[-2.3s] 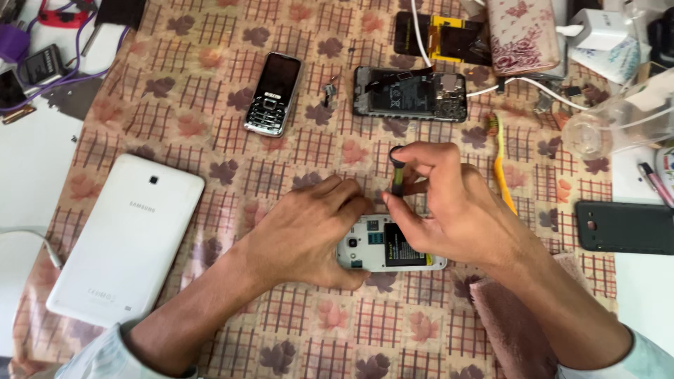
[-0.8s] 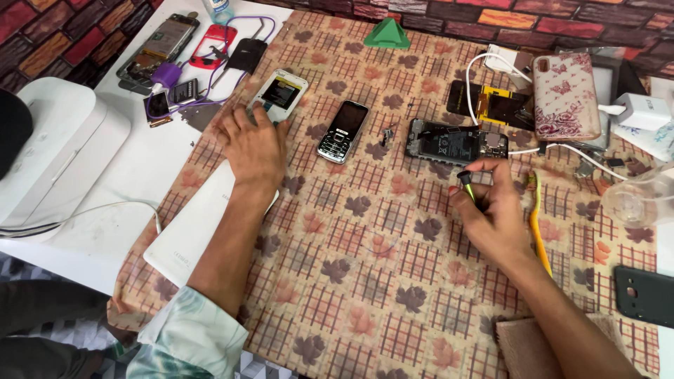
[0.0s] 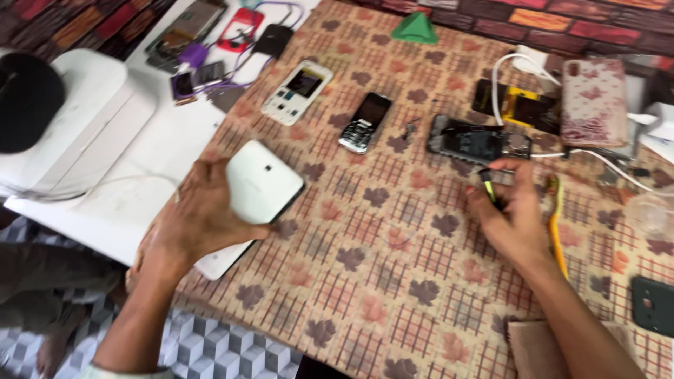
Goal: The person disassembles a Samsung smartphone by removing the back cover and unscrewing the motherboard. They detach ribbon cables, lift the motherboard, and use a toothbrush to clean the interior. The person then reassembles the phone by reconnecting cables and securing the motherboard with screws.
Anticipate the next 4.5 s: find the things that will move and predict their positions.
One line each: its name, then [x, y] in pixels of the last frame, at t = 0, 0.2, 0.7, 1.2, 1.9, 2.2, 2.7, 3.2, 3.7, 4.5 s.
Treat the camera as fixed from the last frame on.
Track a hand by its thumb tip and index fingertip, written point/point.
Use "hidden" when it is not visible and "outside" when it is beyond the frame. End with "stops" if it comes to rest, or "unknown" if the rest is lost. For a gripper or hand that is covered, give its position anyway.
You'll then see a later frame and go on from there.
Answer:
black and green screwdriver: [490, 188] [491, 187] [508, 178] [513, 185] [548, 164] [571, 180] [532, 219] [552, 217] stops
white Samsung tablet back cover: [249, 205] [268, 212] [456, 233] [438, 277] [415, 202] [351, 158] [288, 219] [291, 200] stops
black Samsung tablet body with white battery: [253, 213] [273, 218] [463, 257] [445, 259] [426, 262] stops
left hand: [269, 238]/[223, 154] [284, 246]/[252, 147] [445, 276]/[489, 207] [425, 328]/[473, 229] [411, 230]/[434, 175] [335, 135]/[356, 152] [306, 181]/[311, 164] [363, 261]/[384, 208] [359, 241]/[392, 202] [389, 275]/[397, 203]
right hand: [473, 192]/[492, 167] [473, 187]/[492, 166] [539, 164]/[514, 164] [516, 164]/[513, 155] [553, 181]/[568, 122] [558, 199]/[592, 137] [515, 219]/[544, 195] [551, 210]/[547, 208] [542, 215]/[550, 212] [531, 220]/[590, 193]

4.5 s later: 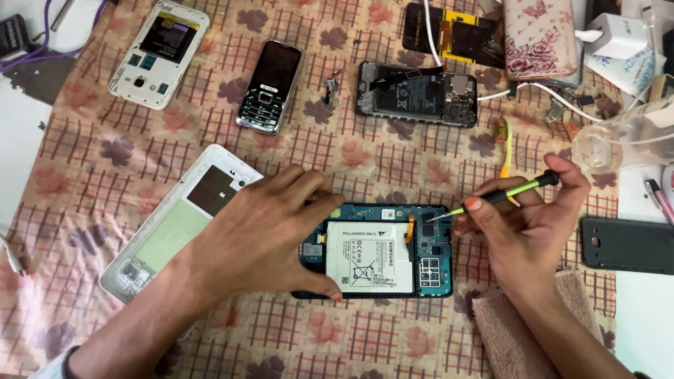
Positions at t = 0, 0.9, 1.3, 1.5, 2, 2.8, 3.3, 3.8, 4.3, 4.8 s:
black and green screwdriver: [497, 197] [486, 216] [522, 206] [509, 205] [514, 203] [502, 203] [514, 202] [506, 200] [503, 219] [489, 221]
left hand: [332, 299]/[328, 203] [330, 308]/[334, 203] [283, 265]/[319, 208] [285, 264]/[319, 208] [282, 254]/[317, 204] [287, 258]/[322, 207] stops
right hand: [480, 199]/[541, 163] [492, 204]/[496, 206] [525, 191]/[547, 177] [511, 192]/[536, 177] [514, 188]/[540, 170] [497, 192]/[528, 162] [518, 183]/[550, 164] [496, 199]/[537, 163] [488, 219]/[515, 171] [469, 225]/[503, 188]

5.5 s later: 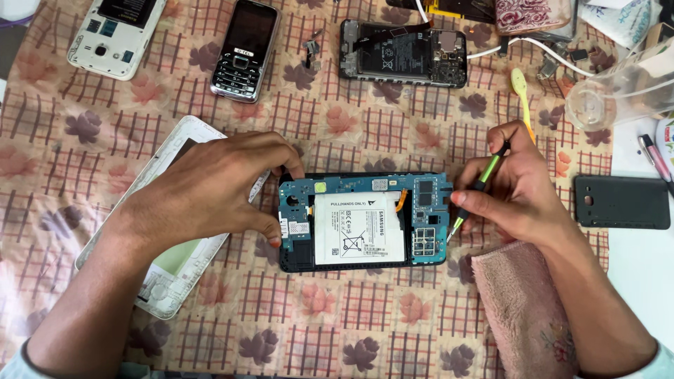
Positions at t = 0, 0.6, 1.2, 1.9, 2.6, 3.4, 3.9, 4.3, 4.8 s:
black and green screwdriver: [477, 188] [545, 160] [462, 213] [434, 213] [429, 210] [413, 217] [408, 215] [408, 216] [433, 219]
blue motherboard: [389, 184] [392, 182] [388, 190] [388, 190] [385, 190] [380, 195] [380, 194] [377, 198] [373, 197]
small metal shield with white label: [380, 184] [383, 182] [380, 191] [379, 191] [376, 191] [372, 196] [370, 196] [367, 200] [362, 200]
left hand: [279, 240]/[299, 171] [282, 251]/[301, 173] [331, 210]/[336, 185] [322, 213]/[345, 192] [331, 215]/[343, 193] [335, 216]/[345, 200] [340, 208]/[344, 204] [335, 209]/[342, 207] [338, 215]/[336, 200]
right hand: [462, 193]/[493, 153] [528, 149]/[587, 120] [457, 210]/[478, 218] [450, 216]/[448, 206] [447, 213]/[446, 202] [424, 226]/[431, 218] [421, 227]/[422, 217] [417, 227]/[420, 217] [421, 221]/[431, 212]

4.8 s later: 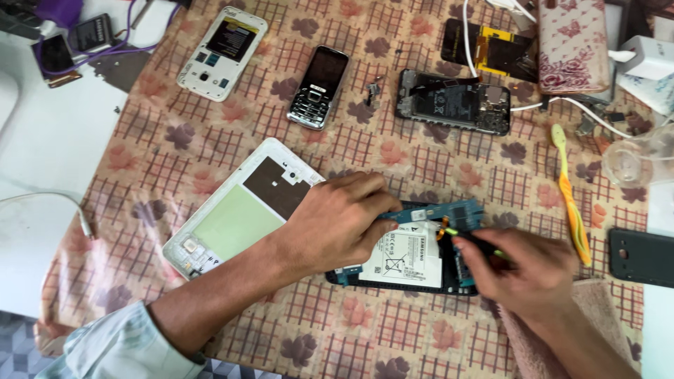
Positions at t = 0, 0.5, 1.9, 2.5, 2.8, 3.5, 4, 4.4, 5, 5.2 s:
black and green screwdriver: [479, 244] [536, 223] [525, 229] [520, 235] [525, 236] [510, 225] outside [427, 372] [551, 220] [533, 229]
blue motherboard: [427, 214] [374, 145] [441, 234] [449, 260] [455, 281] [367, 177] [367, 174] [365, 175] [421, 209] [411, 221]
small metal shield with white label: [418, 215] [376, 173] hidden hidden hidden hidden [374, 192] [373, 194] [416, 230] [408, 241]
left hand: [392, 227]/[391, 213] [384, 209]/[399, 172] [399, 252]/[390, 237] [372, 258]/[403, 246] [384, 256]/[415, 249] [396, 232]/[392, 200] [398, 230]/[391, 193] [398, 238]/[392, 194] [406, 260]/[427, 209] [402, 259]/[416, 230]
right hand: [467, 244]/[477, 237] [529, 234]/[528, 215] [491, 242]/[531, 218] [490, 241]/[529, 225] [479, 250]/[521, 225] [480, 239]/[494, 225] outside/[407, 366] [432, 373]/[444, 366] [528, 231]/[526, 220] [520, 255]/[506, 236]

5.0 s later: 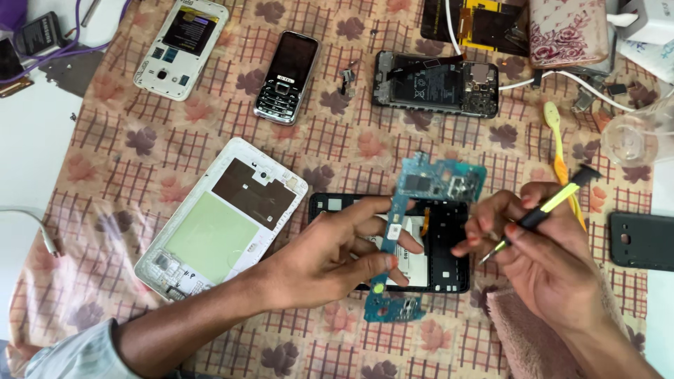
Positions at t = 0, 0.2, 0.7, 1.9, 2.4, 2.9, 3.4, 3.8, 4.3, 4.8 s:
black and green screwdriver: [541, 213] [523, 224] [486, 236] [455, 231] [451, 234] [452, 238] [463, 250] [447, 252] [455, 250] [448, 250]
blue motherboard: [399, 208] [389, 222] [391, 235] [397, 241] stops
small metal shield with white label: [394, 232] [387, 243] [393, 255] [395, 262] [399, 262] hidden hidden hidden hidden hidden
left hand: [384, 264]/[406, 207] [381, 264]/[395, 231] [398, 280]/[407, 227] [397, 283]/[409, 222] [394, 270]/[404, 223] [397, 269]/[403, 241] [392, 276]/[405, 199] [381, 277]/[423, 229] [387, 264]/[419, 237] [393, 267]/[414, 238]
right hand: [517, 226]/[513, 214] [509, 252]/[493, 233] [470, 246]/[469, 228] [458, 231]/[442, 237] [458, 231]/[446, 240] [456, 234]/[444, 241] [455, 253]/[447, 236] [467, 247]/[451, 232] [471, 252]/[471, 236] [464, 248]/[466, 226]

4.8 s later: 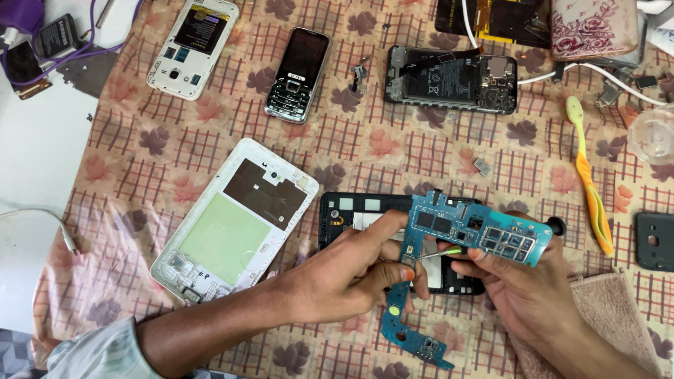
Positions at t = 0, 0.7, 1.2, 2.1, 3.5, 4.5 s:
black and green screwdriver: [461, 249] [461, 250] [452, 253] [450, 251] [439, 287] [553, 182]
blue motherboard: [412, 242] [411, 242] [411, 249] [415, 245] [420, 246] [366, 169]
left hand: [403, 267]/[426, 237] [404, 270]/[420, 238] [398, 274]/[413, 245] [400, 270]/[407, 250] [408, 281]/[414, 253] [359, 200]/[387, 165]
right hand: [478, 248]/[481, 225] [475, 248]/[472, 235] [466, 252]/[458, 236] [468, 252]/[459, 232] [438, 290]/[430, 258] [534, 183]/[535, 181]

